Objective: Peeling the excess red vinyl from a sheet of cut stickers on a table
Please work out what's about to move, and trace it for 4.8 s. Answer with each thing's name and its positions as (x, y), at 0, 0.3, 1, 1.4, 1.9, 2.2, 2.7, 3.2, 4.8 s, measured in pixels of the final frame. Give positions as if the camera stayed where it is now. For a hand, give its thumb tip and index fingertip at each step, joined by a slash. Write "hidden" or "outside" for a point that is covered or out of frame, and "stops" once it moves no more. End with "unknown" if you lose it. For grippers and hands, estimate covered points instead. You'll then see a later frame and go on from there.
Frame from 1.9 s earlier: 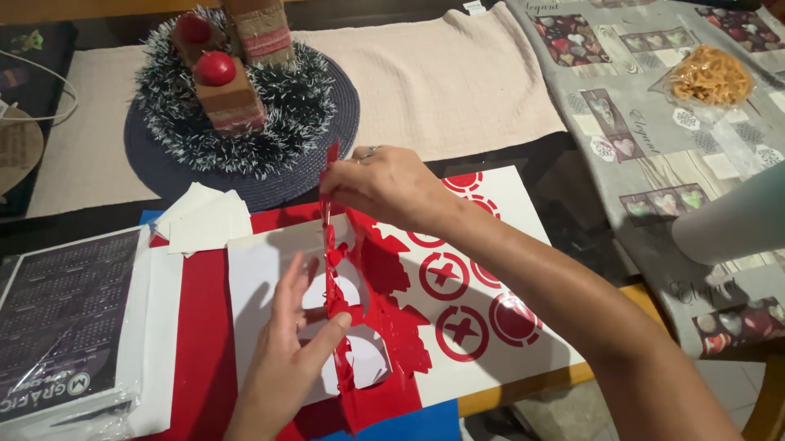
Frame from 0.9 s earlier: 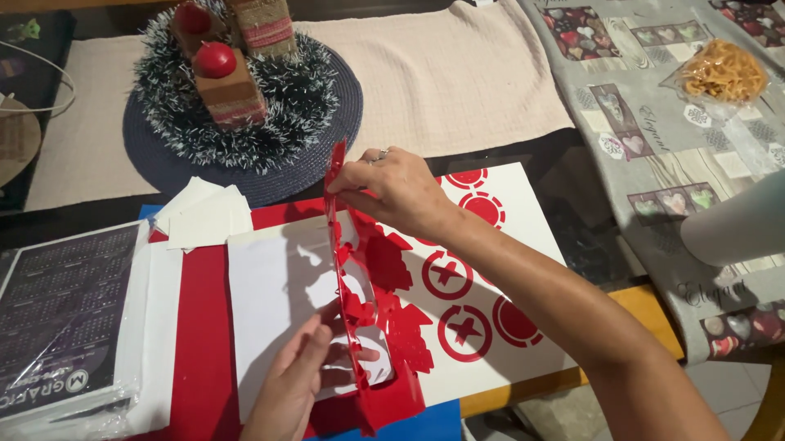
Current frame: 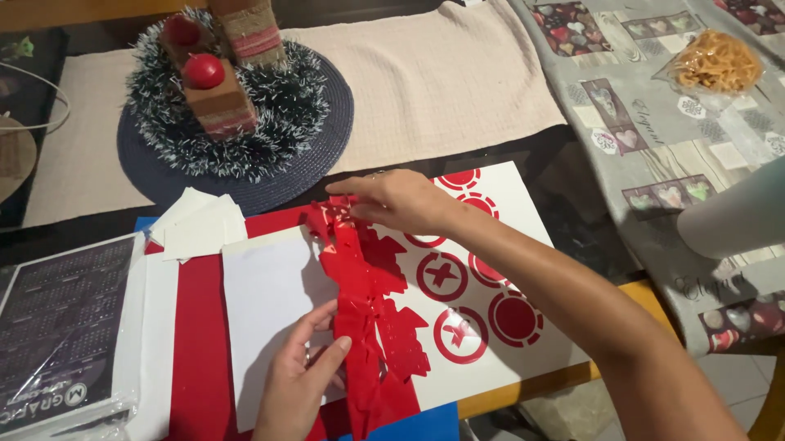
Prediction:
excess red vinyl: (358, 306) (360, 312) (356, 315) (355, 329) (369, 322) (353, 312) (337, 314) (342, 312) (379, 296)
stack of small white paper slips: (200, 225) (200, 225) (200, 225) (200, 225) (200, 225) (200, 225) (200, 225) (200, 225) (218, 233)
left hand: (343, 339)/(339, 302) (346, 343)/(345, 298) (341, 343)/(334, 307) (362, 367)/(327, 305) (365, 375)/(371, 360) (376, 386)/(361, 355) (358, 386)/(344, 359) (360, 392)/(350, 360) unknown
right hand: (353, 209)/(329, 188) (348, 225)/(294, 219) (324, 209)/(324, 206) (326, 208)/(328, 202) (344, 208)/(339, 203) (342, 206)/(338, 199) (324, 206)/(326, 208) (391, 205)/(379, 172) (237, 253)/(225, 210)

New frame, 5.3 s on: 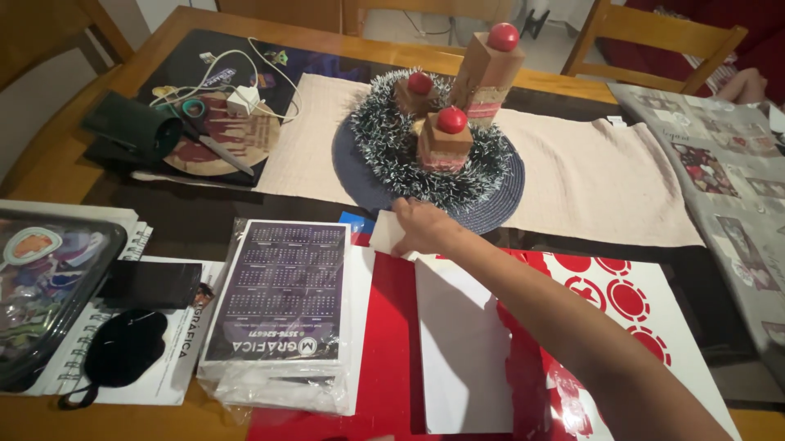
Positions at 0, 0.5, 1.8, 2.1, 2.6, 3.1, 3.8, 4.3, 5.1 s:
red and white sticker sheet: (570, 380) (570, 380) (570, 380) (570, 380) (570, 380) (547, 355) (561, 358) (555, 358) (562, 362)
stack of small white paper slips: (391, 234) (397, 230) (304, 177) (319, 178) stops
right hand: (395, 257)/(399, 212) (406, 229)/(403, 205) (301, 177)/(304, 143) (415, 193)/(413, 148) (647, 333)/(666, 340) (680, 342)/(689, 345) (698, 342)/(702, 363) (710, 349)/(709, 362) (726, 355)/(730, 365)

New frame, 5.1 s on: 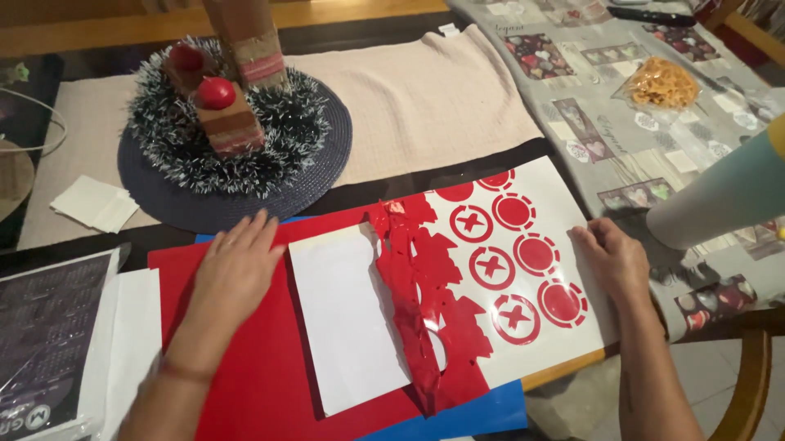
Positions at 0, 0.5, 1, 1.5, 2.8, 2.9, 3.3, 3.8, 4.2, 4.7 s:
excess red vinyl: (406, 298) (406, 298) (406, 298) (420, 307) (413, 314) (410, 310) (421, 307) (427, 307) (405, 311) (402, 304)
stack of large white paper sheets: (350, 317) (350, 317) (350, 317) (350, 317) (350, 317) (359, 339) (349, 325) (295, 249) (482, 117) (570, 260)
left hand: (277, 250)/(271, 221) (283, 217)/(279, 201) (365, 247)/(348, 254) (409, 266)/(382, 274) (402, 267)/(387, 254) (401, 264)/(381, 254) (418, 280)/(405, 275) (414, 283)/(405, 264) (395, 278)/(396, 265) (396, 281)/(399, 265)
right hand: (576, 229)/(586, 236) (577, 230)/(584, 231) (580, 234)/(589, 222) (499, 271)/(503, 243) (314, 251)/(315, 226) (313, 266)/(312, 230) (311, 273)/(307, 257) (250, 201)/(233, 176) (558, 58)/(533, 37) (504, 213)/(499, 202)

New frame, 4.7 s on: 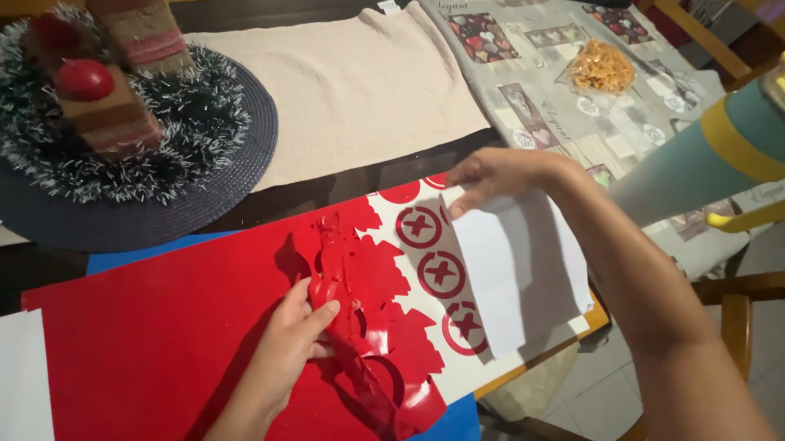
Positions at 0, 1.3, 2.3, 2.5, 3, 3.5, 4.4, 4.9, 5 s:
excess red vinyl: (347, 321) (325, 320) (323, 317) (322, 318) (321, 321) (321, 322) (318, 318) (312, 318) (311, 321)
stack of large white paper sheets: (520, 263) (503, 248) stops
left hand: (336, 301)/(341, 279) (305, 301)/(288, 252) (299, 306)/(285, 257) (298, 307)/(283, 256) (297, 305)/(282, 254) (291, 305)/(276, 253) (283, 305)/(269, 253) stops
right hand: (452, 215)/(448, 200) (406, 238)/(372, 226) (370, 243)/(346, 219) (369, 241)/(345, 217) (376, 260)/(361, 228) (376, 256)/(351, 245) (382, 246)/(351, 250) (379, 238)/(361, 231) (381, 242)/(363, 233)

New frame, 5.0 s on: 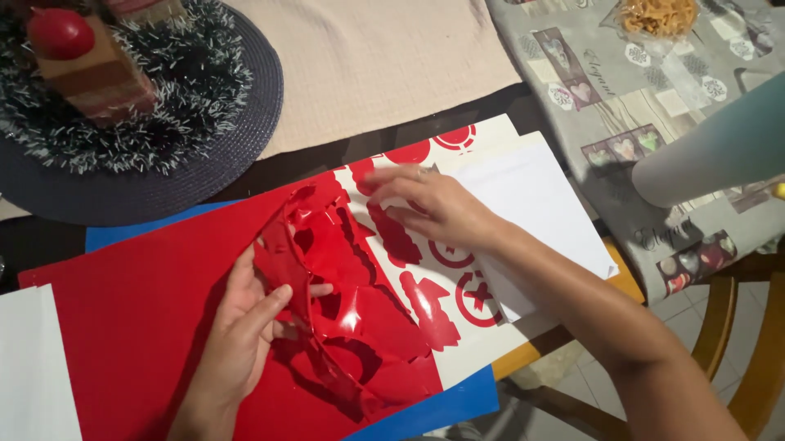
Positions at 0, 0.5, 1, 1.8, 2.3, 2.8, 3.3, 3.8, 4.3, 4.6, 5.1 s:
excess red vinyl: (321, 298) (320, 294) (309, 299) (265, 329) (251, 335) (253, 329) (247, 322) (243, 322) (242, 328) stops
left hand: (289, 284)/(275, 226) (283, 277)/(276, 224) (263, 278)/(258, 221) (210, 288)/(210, 230) (192, 293)/(192, 232) (195, 291)/(191, 232) (189, 300)/(189, 240) (183, 306)/(184, 243) (174, 317)/(168, 246) (174, 314)/(173, 247) (166, 316)/(166, 249)
right hand: (395, 215)/(375, 205) (415, 317)/(399, 289) (401, 333)/(395, 290) (405, 324)/(395, 289) (406, 321)/(395, 289) (340, 235)/(329, 174) (346, 240)/(326, 191) (342, 237)/(313, 204) (345, 232)/(323, 196) (345, 241)/(323, 201) (346, 243)/(329, 235)

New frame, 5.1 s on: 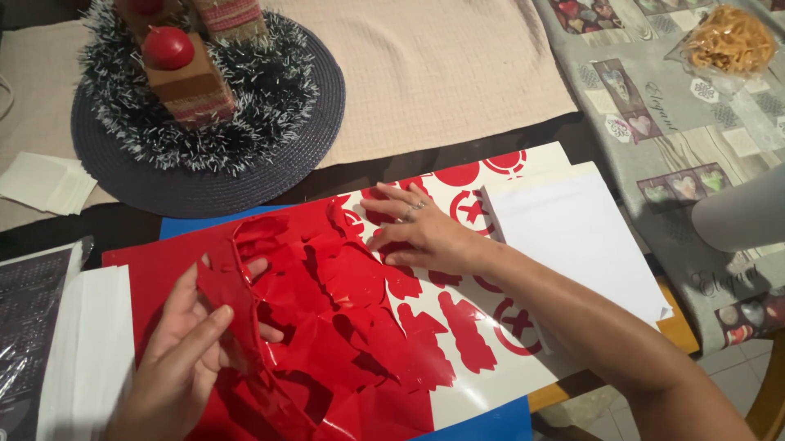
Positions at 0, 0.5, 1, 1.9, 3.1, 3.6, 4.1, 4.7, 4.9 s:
excess red vinyl: (288, 328) (280, 330) (268, 336) (242, 349) (210, 345) (215, 362) (220, 346) (227, 353) (229, 351)
left hand: (228, 309)/(232, 247) (217, 313)/(217, 247) (200, 318)/(203, 255) (169, 314)/(175, 250) (125, 299)/(138, 246) (153, 302)/(147, 238) (188, 317)/(182, 266) (191, 356)/(177, 308) (195, 371)/(193, 358)
right hand: (389, 256)/(373, 247) (393, 251)/(362, 249) (395, 260)/(382, 249) (394, 346)/(401, 333) (392, 326)/(392, 317) (130, 226)/(64, 230) (199, 269)/(170, 252) (185, 231)/(194, 221) (199, 234)/(203, 216)

